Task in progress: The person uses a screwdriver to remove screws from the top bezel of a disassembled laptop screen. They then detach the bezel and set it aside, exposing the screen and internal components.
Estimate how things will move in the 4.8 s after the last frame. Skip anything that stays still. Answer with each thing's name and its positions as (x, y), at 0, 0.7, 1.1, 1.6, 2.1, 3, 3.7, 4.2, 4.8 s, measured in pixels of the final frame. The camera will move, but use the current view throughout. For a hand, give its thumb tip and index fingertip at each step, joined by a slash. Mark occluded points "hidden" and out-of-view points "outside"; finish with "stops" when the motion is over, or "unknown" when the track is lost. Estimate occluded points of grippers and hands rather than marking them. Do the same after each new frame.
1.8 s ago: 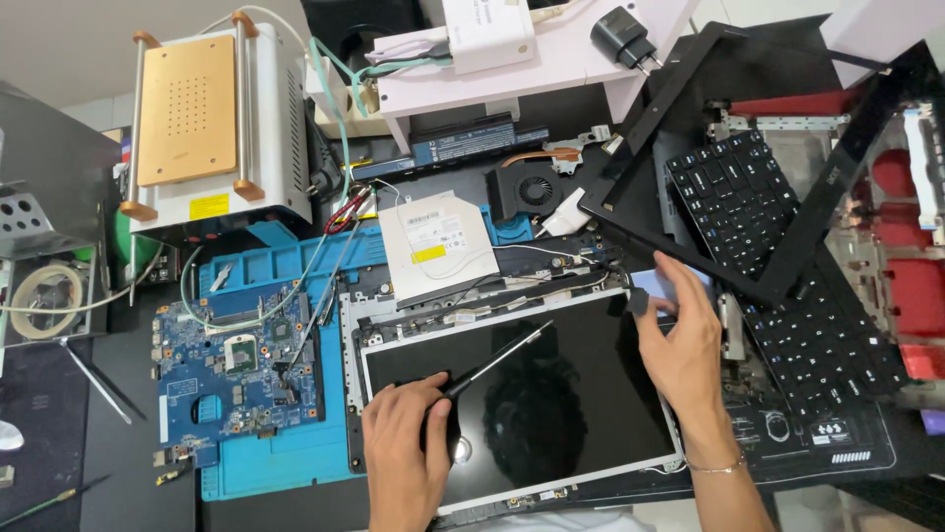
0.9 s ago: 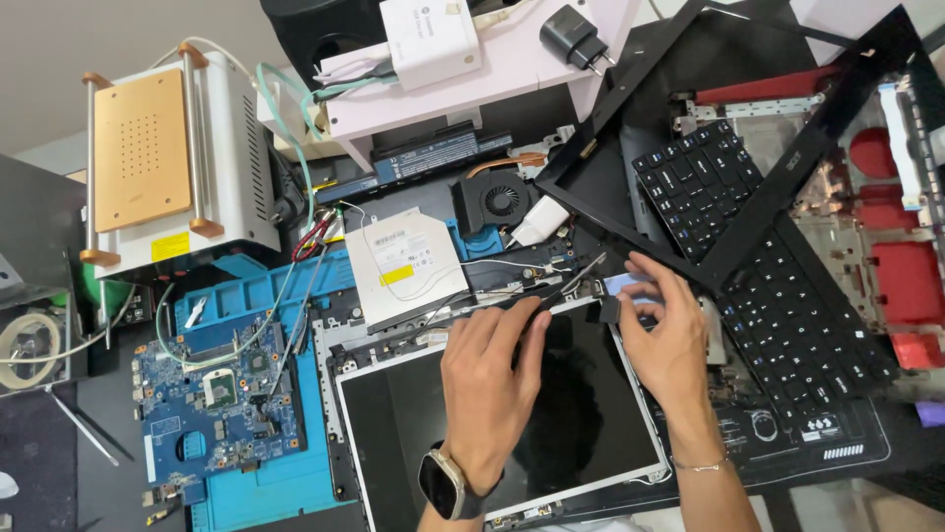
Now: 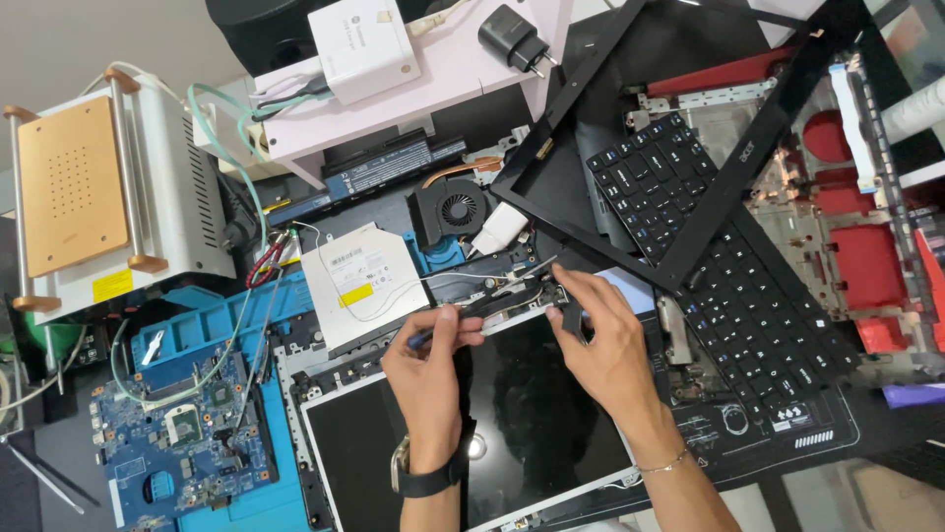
black screwdriver with blue cap: (475, 306) (556, 335) (511, 340) (544, 293) (509, 287) (565, 285) (419, 388) (371, 450) (325, 478)
left hand: (449, 310)/(459, 312) (511, 339)/(534, 339) (531, 337)/(521, 322) (566, 278)/(549, 282) (514, 268)/(516, 281) (588, 266)/(569, 283) (374, 416)/(388, 404) (334, 492)/(348, 473) (277, 515)/(299, 499)
right hand: (553, 311)/(557, 264) (549, 317)/(548, 269) (559, 314)/(569, 290) (574, 311)/(576, 287) (572, 311)/(574, 287) (573, 322)/(577, 304) (544, 336)/(536, 306) (475, 384)/(465, 368) (426, 408)/(423, 395)

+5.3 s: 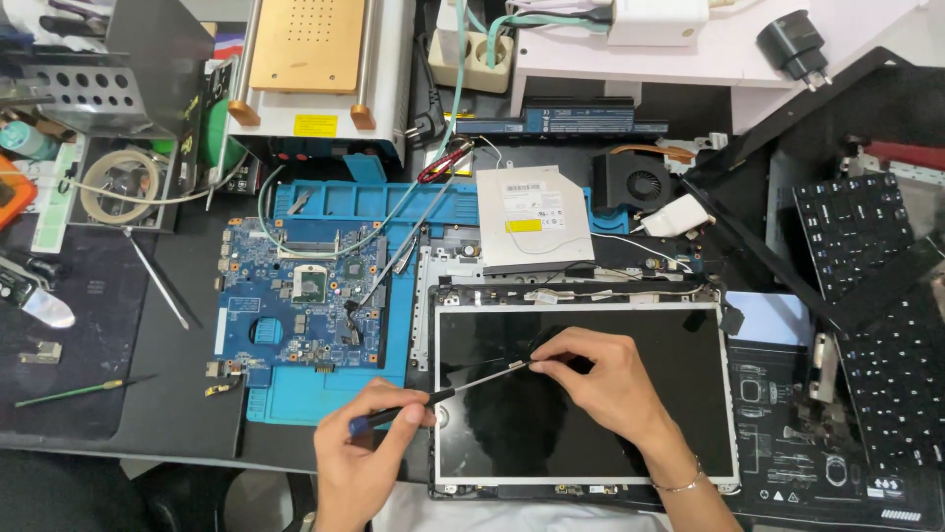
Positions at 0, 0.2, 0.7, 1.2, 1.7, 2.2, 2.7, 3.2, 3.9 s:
black screwdriver with blue cap: (440, 395) (424, 398) (365, 352) (333, 355) (393, 405) (386, 407) (386, 386) (371, 349) (374, 329)
left hand: (415, 406)/(418, 397) (404, 415)/(405, 397) (354, 367)/(350, 347) (309, 376)/(303, 360) (373, 412)/(372, 396) (360, 419)/(361, 404) (363, 395)/(365, 383) (347, 363)/(342, 342) (365, 344)/(358, 332)
right hand: (540, 366)/(538, 353) (526, 364)/(524, 352) (473, 373)/(471, 334) (463, 378)/(459, 331) (497, 358)/(491, 340) (620, 320)/(626, 308) (758, 283)/(773, 269) (529, 336)/(539, 300) unknown

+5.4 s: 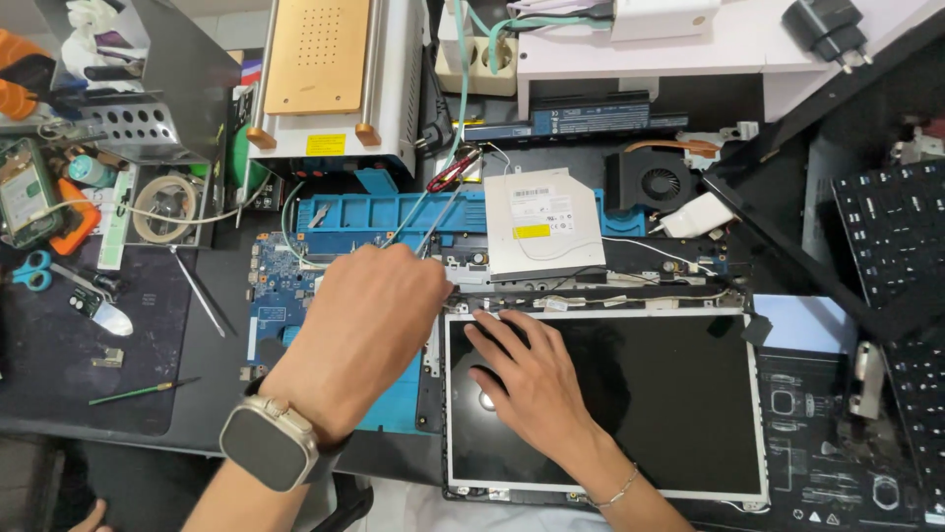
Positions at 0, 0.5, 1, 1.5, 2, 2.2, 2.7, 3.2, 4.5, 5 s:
black screwdriver with blue cap: hidden hidden hidden hidden hidden hidden (437, 316) (405, 321) (394, 340) (382, 350)
left hand: (416, 305)/(411, 311) (401, 322)/(427, 281) (404, 330)/(430, 288) (400, 325)/(419, 295) (398, 323)/(424, 279) (421, 322)/(427, 284) (425, 318)/(413, 300) (397, 337)/(373, 327) (379, 342)/(365, 340) (363, 363)/(355, 353)
right hand: (475, 378)/(473, 332) (474, 381)/(472, 337) (473, 384)/(469, 339) (475, 383)/(471, 336) (480, 380)/(476, 334) (480, 385)/(474, 338) (478, 382)/(474, 336) (480, 378)/(476, 335) (777, 303)/(790, 298) (769, 298)/(783, 288)

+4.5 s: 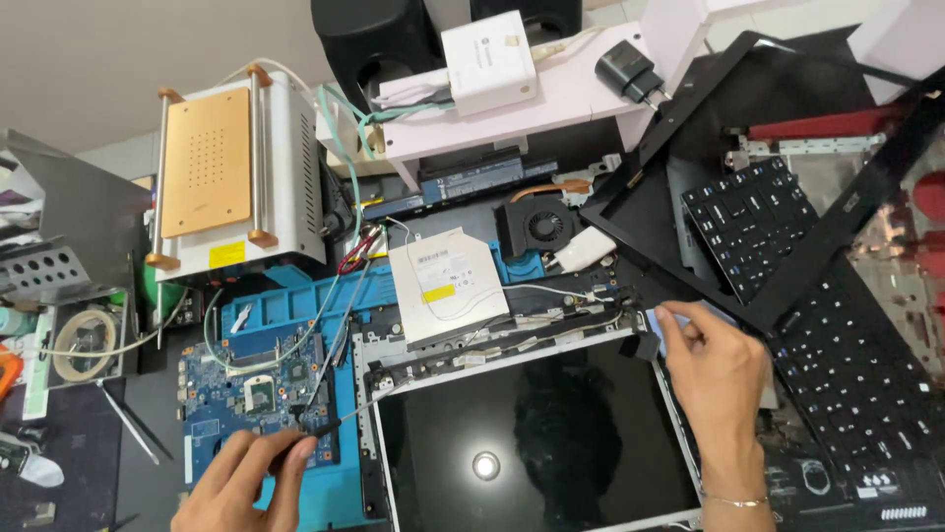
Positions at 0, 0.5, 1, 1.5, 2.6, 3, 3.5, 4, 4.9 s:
black screwdriver with blue cap: (325, 429) (310, 441) (303, 450) hidden hidden hidden (303, 428) (294, 459) (376, 444)
left hand: (309, 435)/(295, 436) (295, 461)/(285, 452) (293, 467)/(280, 457) (349, 438)/(349, 414) (347, 415)/(343, 393) (310, 443)/(319, 408) (307, 441)/(283, 431) (280, 468)/(271, 470) (354, 453)/(348, 450)
right hand: (661, 314)/(672, 306) (646, 313)/(654, 302) (420, 426)/(412, 395) (425, 427)/(422, 399) (414, 418)/(415, 402) (409, 415)/(408, 399) (408, 416)/(408, 398) (405, 418)/(405, 407) (674, 311)/(678, 287)

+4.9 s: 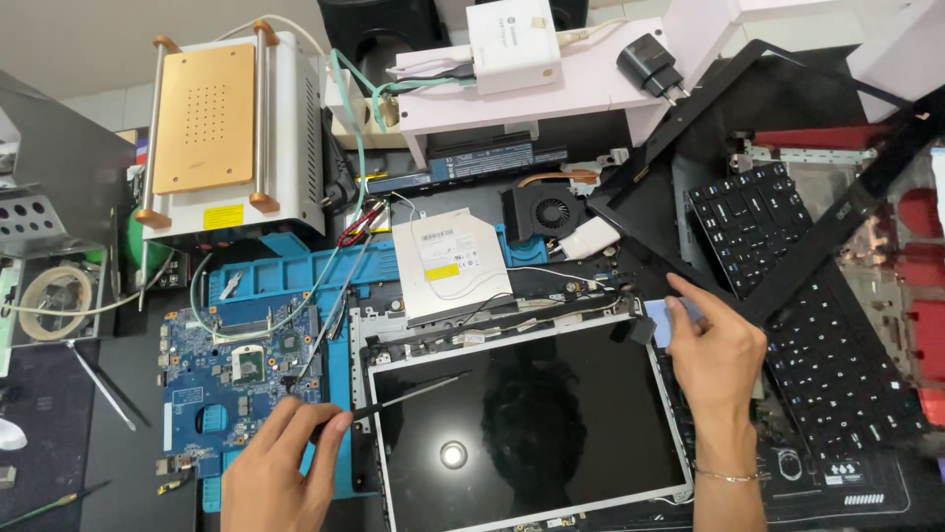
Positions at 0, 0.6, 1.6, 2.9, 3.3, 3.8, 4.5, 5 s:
black screwdriver with blue cap: (366, 411) (349, 414) (411, 432) (324, 439) (329, 448) (327, 463) stops
long metal hinge bracket: (328, 322) (328, 322) (328, 322) (328, 322) (328, 322) (303, 336) (375, 421) (442, 495)
left hand: (342, 418)/(336, 416) (344, 435)/(344, 429) (404, 444)/(408, 444) (333, 458)/(322, 455) (338, 462)/(324, 463) (293, 425)/(277, 404) (257, 464)/(255, 448) (354, 418)/(359, 410)
right hand: (670, 300)/(677, 277) (498, 405)/(496, 351) (480, 415)/(472, 356) (479, 418)/(469, 358) (481, 419)/(469, 358) (482, 418)/(470, 358) (478, 411)/(471, 374) (427, 430)/(403, 442)

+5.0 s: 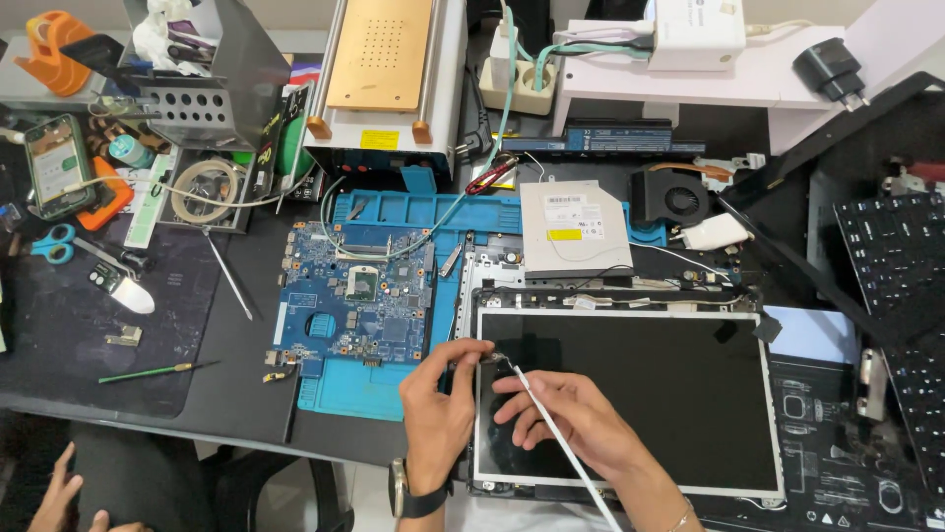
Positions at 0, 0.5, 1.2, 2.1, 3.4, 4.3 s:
long metal hinge bracket: (558, 434) (527, 441) (521, 435) (488, 358) stops
left hand: (470, 350)/(476, 343) (471, 350)/(477, 338) (480, 338)/(477, 318) (486, 279)/(484, 265) (485, 296)/(483, 269) (490, 290)/(482, 269)
right hand: (534, 378)/(501, 386) (511, 397)/(494, 389) (507, 365)/(482, 381) (493, 383)/(492, 341) (491, 385)/(484, 340) (491, 382)/(487, 332)

